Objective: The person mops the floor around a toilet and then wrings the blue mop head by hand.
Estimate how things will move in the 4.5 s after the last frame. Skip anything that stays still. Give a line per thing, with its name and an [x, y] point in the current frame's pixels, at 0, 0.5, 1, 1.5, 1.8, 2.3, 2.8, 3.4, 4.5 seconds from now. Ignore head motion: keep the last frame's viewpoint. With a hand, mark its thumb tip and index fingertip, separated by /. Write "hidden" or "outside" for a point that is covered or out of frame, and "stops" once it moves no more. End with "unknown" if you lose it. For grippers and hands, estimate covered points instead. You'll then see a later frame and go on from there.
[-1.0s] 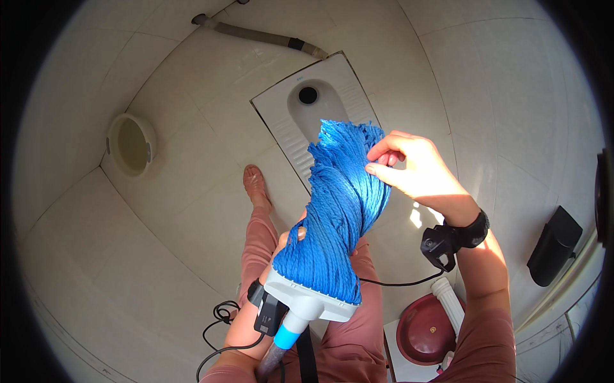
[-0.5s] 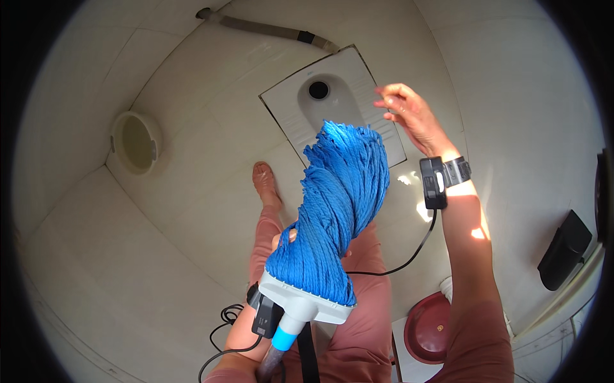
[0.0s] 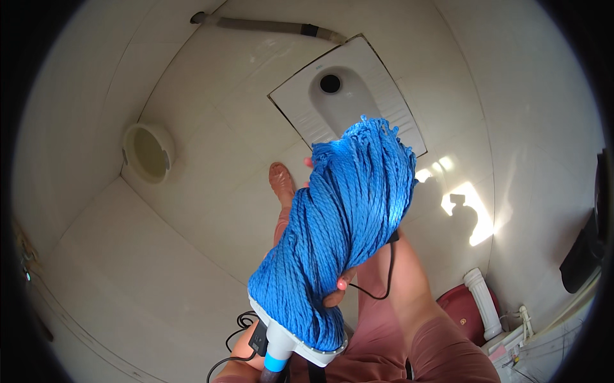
blue string mop with metal handle: [312, 263] [372, 263] [383, 253] [382, 253] [383, 267] [335, 276] [362, 263] [385, 271] hidden
left hand: [294, 277]/[322, 254] [366, 277]/[345, 188] [386, 258]/[346, 199] [389, 258]/[341, 195] [377, 260]/[359, 203] [322, 266]/[335, 237] [359, 261]/[331, 189] [385, 284]/[356, 215] unknown
right hand: [402, 153]/[359, 144] [416, 150]/[398, 146] [357, 176]/[358, 171] [356, 181]/[359, 179] [374, 155]/[373, 138] [422, 164]/[372, 165] [445, 146]/[417, 141] [360, 190]/[373, 189] unknown

